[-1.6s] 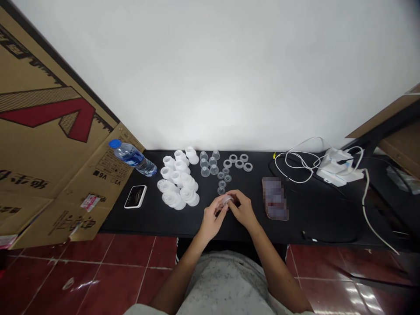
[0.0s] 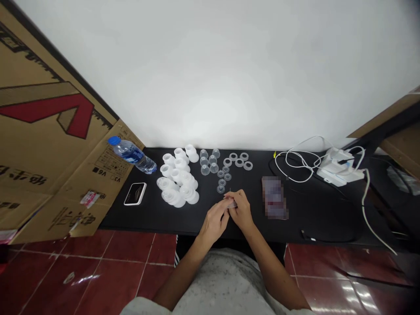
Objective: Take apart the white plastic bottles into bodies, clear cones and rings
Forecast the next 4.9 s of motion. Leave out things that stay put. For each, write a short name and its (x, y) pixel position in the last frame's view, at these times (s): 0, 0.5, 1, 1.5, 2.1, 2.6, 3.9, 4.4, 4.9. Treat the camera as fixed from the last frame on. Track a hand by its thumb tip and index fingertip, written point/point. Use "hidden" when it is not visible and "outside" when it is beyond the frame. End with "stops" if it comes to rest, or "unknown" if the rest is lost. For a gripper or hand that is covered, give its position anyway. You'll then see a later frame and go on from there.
white plastic bottle body: (192, 153) (192, 153) (191, 152) (195, 147) (226, 195) (221, 202) stops
translucent screw ring: (230, 200) (237, 195) (236, 196) (236, 197) (237, 198) (234, 192) stops
left hand: (226, 210)/(234, 201) (225, 222)/(233, 220) (189, 153)/(190, 141) (195, 154)/(193, 145) (228, 197)/(225, 185) (224, 203)/(223, 194) (222, 202)/(221, 194) (226, 206)/(225, 196) (226, 205)/(225, 194)
right hand: (230, 201)/(222, 195) (238, 196)/(233, 192) (238, 194)/(232, 192) (239, 197)/(233, 194) (233, 200)/(231, 197) (239, 191)/(235, 185) (238, 194)/(237, 181) (237, 192)/(238, 184) (236, 194)/(232, 187)

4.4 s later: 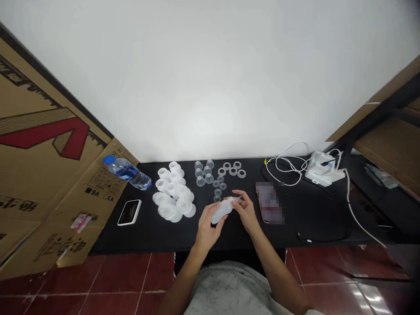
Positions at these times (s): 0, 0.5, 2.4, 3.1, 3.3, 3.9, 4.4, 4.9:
white plastic bottle body: (221, 212) (220, 212) (211, 209) (214, 209) (214, 208) (216, 210) (214, 213) (220, 214)
translucent screw ring: (232, 202) (232, 201) (210, 194) (223, 198) (224, 198) (226, 201) (224, 203) (230, 203)
small clear cone tip: (236, 199) (236, 198) (209, 189) (226, 194) (227, 196) (229, 198) hidden hidden
clear plastic cap: (209, 179) (209, 179) (209, 178) (229, 191) (232, 195) (232, 196) (229, 199) (233, 200)
left hand: (223, 216)/(221, 205) (222, 215)/(220, 204) (207, 210)/(212, 211) (216, 209)/(214, 204) (217, 209)/(212, 203) (218, 212)/(215, 205) (218, 212)/(214, 210) (221, 216)/(217, 208)
right hand: (232, 201)/(232, 193) (231, 202)/(227, 196) (208, 178)/(210, 175) (232, 189)/(230, 186) (232, 197)/(231, 192) (232, 201)/(228, 194) (230, 203)/(225, 198) (229, 209)/(227, 199)

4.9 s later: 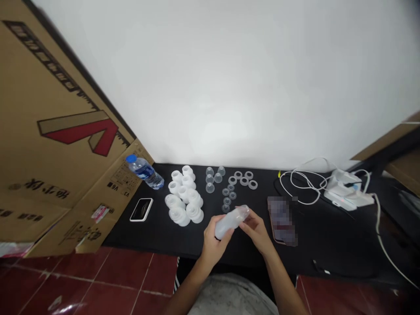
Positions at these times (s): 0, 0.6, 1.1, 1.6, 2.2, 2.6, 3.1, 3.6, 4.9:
white plastic bottle body: (227, 225) (212, 202) (205, 204) stops
translucent screw ring: (239, 215) (213, 198) (203, 200) stops
clear plastic cap: (243, 212) (213, 196) (203, 199) stops
translucent screw ring: (244, 181) (244, 181) (244, 181) (244, 181) (244, 181) (244, 181) (244, 181) (241, 177) (241, 206)
left hand: (229, 228)/(225, 218) (224, 223)/(228, 230) (223, 224)/(225, 231) (226, 225)/(229, 228) (227, 216)/(229, 203) (224, 210)/(231, 204) (224, 210)/(230, 205) (224, 210)/(229, 204) (229, 212)/(232, 211)
right hand: (238, 222)/(236, 210) (212, 204)/(211, 192) (202, 209)/(202, 195) (247, 201)/(246, 202) (246, 204)/(245, 204) (242, 202)/(243, 203) (216, 185)/(217, 186) (238, 178)/(236, 177) (240, 209)/(244, 198)

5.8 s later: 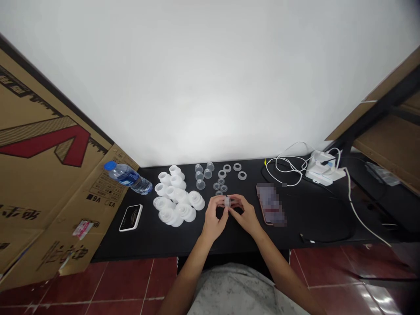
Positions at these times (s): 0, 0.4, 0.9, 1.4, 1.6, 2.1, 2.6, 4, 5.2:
right hand: (229, 208)/(229, 197) (231, 206)/(228, 200) (232, 203)/(230, 204) (232, 202)/(230, 204) (232, 203)/(229, 205) (232, 204)/(230, 206) (231, 205)/(231, 202) (232, 204)/(230, 207) (238, 193)/(236, 196)

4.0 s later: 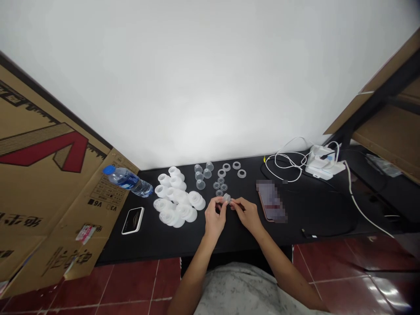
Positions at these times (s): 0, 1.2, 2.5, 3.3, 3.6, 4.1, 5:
small clear cone tip: (227, 198) (227, 201) (225, 204) (215, 198) stops
translucent screw ring: (227, 199) (226, 202) (224, 205) (217, 197) stops
white plastic bottle body: (177, 182) (177, 182) (240, 188) (232, 203) (235, 199) (238, 196) (232, 194)
left hand: (225, 202)/(224, 200) (229, 204)/(227, 195) (223, 207)/(225, 200) (219, 199)/(217, 191) (221, 199)/(218, 195) (224, 200)/(221, 197) (219, 197)/(217, 198)
right hand: (233, 202)/(231, 205) (238, 191)/(236, 194) (241, 177)/(243, 176) (231, 209)/(229, 191) (237, 202)/(238, 190) (242, 194)/(241, 186) (239, 199)/(240, 187)

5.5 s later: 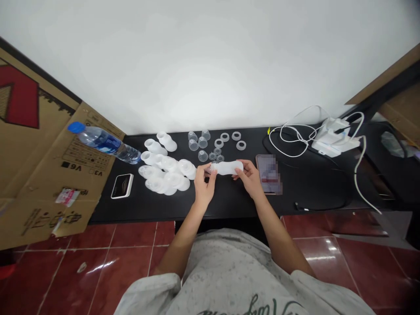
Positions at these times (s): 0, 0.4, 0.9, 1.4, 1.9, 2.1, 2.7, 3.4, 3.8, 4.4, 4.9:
small clear cone tip: (209, 169) (211, 171) (210, 175) (211, 174) (211, 162) (211, 158) (222, 159) (238, 167) (238, 168) (236, 167) (234, 166)
translucent screw ring: (213, 169) (214, 171) (213, 174) (213, 173) (214, 164) (215, 161) (221, 164) (234, 169) (235, 172) (232, 170) (231, 170)
white plastic bottle body: (229, 167) (229, 171) (228, 170) (227, 170) (228, 170) (228, 169) (216, 175) (223, 178) (225, 180) (222, 178) (222, 182)
left hand: (215, 170)/(212, 166) (215, 172)/(215, 165) (211, 168)/(210, 177) (211, 168)/(212, 174) (215, 174)/(202, 159) (216, 173)/(206, 159) (222, 177)/(217, 163) (227, 180)/(226, 167) (229, 182)/(230, 168) (227, 180)/(224, 169) (219, 175)/(223, 172)
right hand: (235, 168)/(237, 162) (238, 166)/(237, 170) (234, 174)/(234, 161) (232, 176)/(234, 164) (239, 167)/(234, 172) (234, 171)/(234, 169) (229, 178)/(227, 174) (237, 172)/(231, 163) (239, 167)/(234, 169) (237, 171)/(233, 166) (235, 174)/(229, 165)

